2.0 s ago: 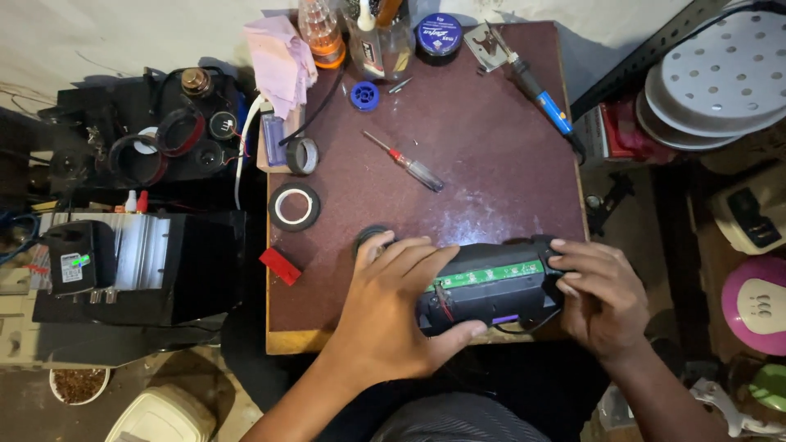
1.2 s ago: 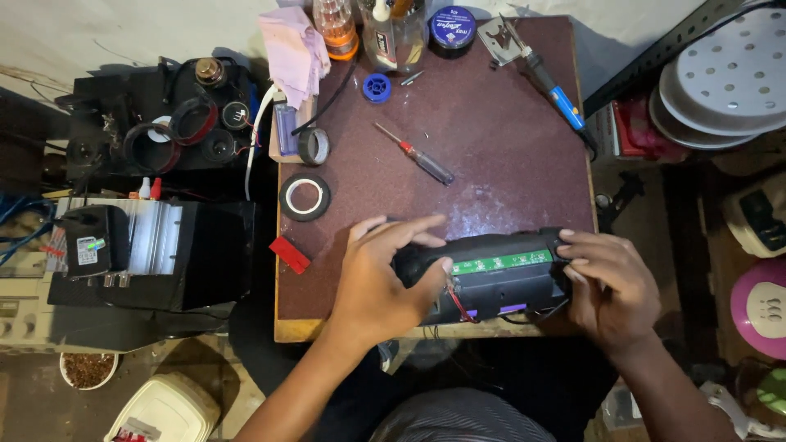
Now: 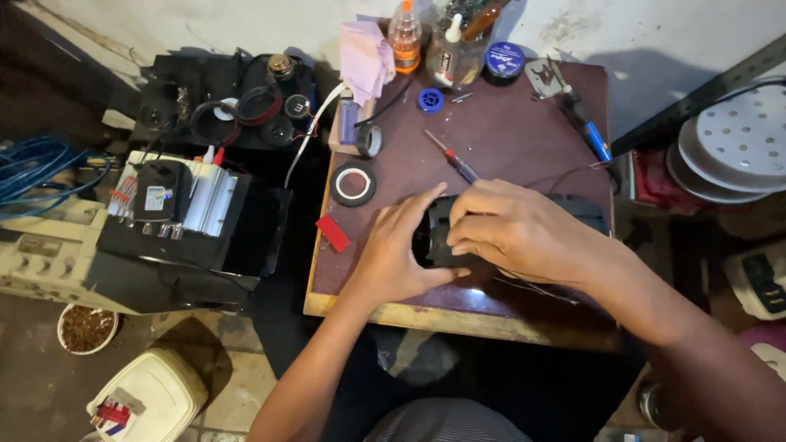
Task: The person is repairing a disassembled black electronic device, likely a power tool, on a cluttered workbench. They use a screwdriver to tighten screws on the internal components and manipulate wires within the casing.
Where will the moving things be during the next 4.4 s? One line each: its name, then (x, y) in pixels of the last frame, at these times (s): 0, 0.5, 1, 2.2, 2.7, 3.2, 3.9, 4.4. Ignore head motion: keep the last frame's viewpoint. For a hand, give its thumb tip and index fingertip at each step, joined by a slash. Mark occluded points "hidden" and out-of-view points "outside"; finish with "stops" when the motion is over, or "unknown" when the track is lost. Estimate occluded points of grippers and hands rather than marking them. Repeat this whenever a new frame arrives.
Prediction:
small screwdriver with red and clear handle: (456, 161) (456, 161) (456, 161) (455, 161) (486, 145) (480, 218) hidden hidden
right hand: (451, 245)/(462, 240) (451, 249)/(468, 252) (456, 248)/(461, 251) (467, 170)/(481, 165) (519, 148)/(509, 130) (542, 205)/(492, 222) (448, 250)/(468, 244) (477, 251)/(459, 246)

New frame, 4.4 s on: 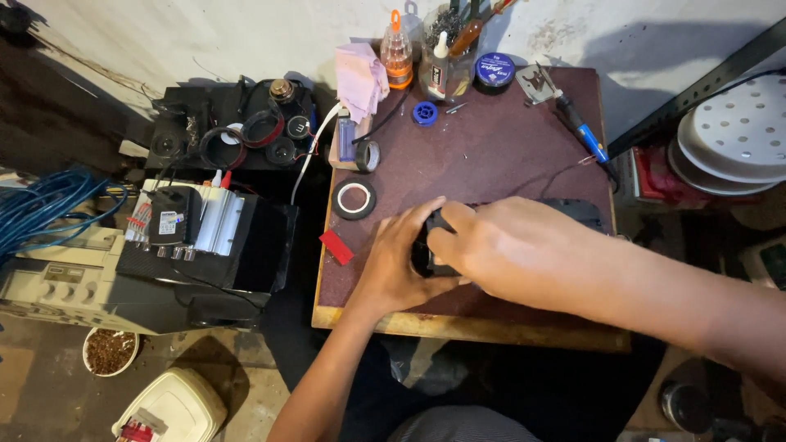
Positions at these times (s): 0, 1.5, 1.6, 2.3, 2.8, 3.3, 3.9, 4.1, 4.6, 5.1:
right hand: (475, 256)/(458, 252) (467, 260)/(465, 255) (458, 253)/(469, 246) (456, 269)/(454, 250) (467, 276)/(463, 260) (474, 269)/(461, 258) (443, 251)/(443, 229) (470, 268)/(463, 256) (470, 271)/(458, 250) (467, 259)/(469, 258)

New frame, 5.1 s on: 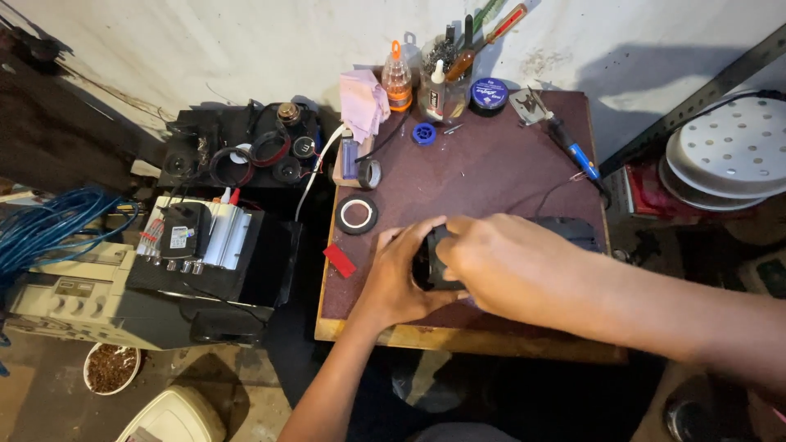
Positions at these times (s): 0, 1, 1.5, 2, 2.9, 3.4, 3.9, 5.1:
small screwdriver with red and clear handle: hidden hidden hidden (520, 113) (473, 165) (475, 166) (678, 201) (653, 256)
left hand: (457, 298)/(444, 217) (458, 292)/(447, 223) (453, 296)/(445, 222) (462, 303)/(447, 227) (454, 295)/(449, 226) (455, 300)/(449, 229) (456, 300)/(448, 229) (452, 306)/(446, 235)
right hand: (462, 270)/(465, 269) (470, 282)/(456, 275) (466, 287)/(449, 266) (525, 134)/(497, 114) (462, 178)/(481, 173) (479, 182)/(488, 172) (614, 200)/(615, 189) (605, 258)/(599, 246)

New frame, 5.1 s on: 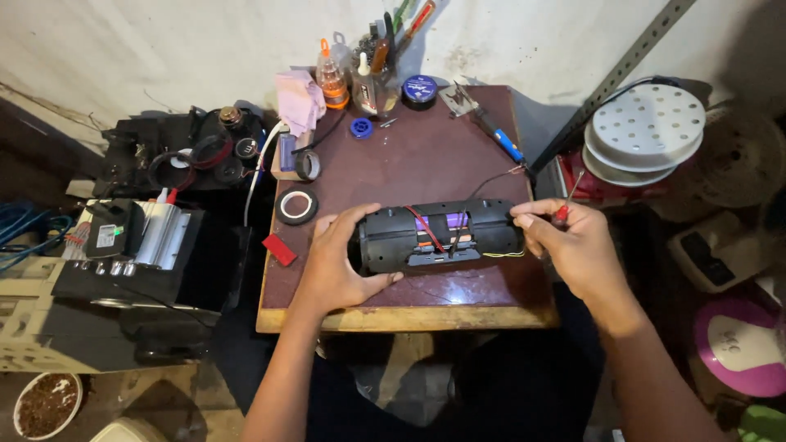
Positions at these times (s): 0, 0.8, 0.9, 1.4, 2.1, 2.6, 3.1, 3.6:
small screwdriver with red and clear handle: (562, 214) (576, 237) (577, 241) (556, 261) (556, 257) (560, 246) (552, 237) hidden
right hand: (523, 221)/(518, 212) (535, 232)/(533, 219) (534, 230)/(533, 220) (513, 246)/(510, 242) (513, 246)/(513, 237) (560, 264)/(539, 230) (574, 244)/(550, 230) (532, 247)/(536, 249)

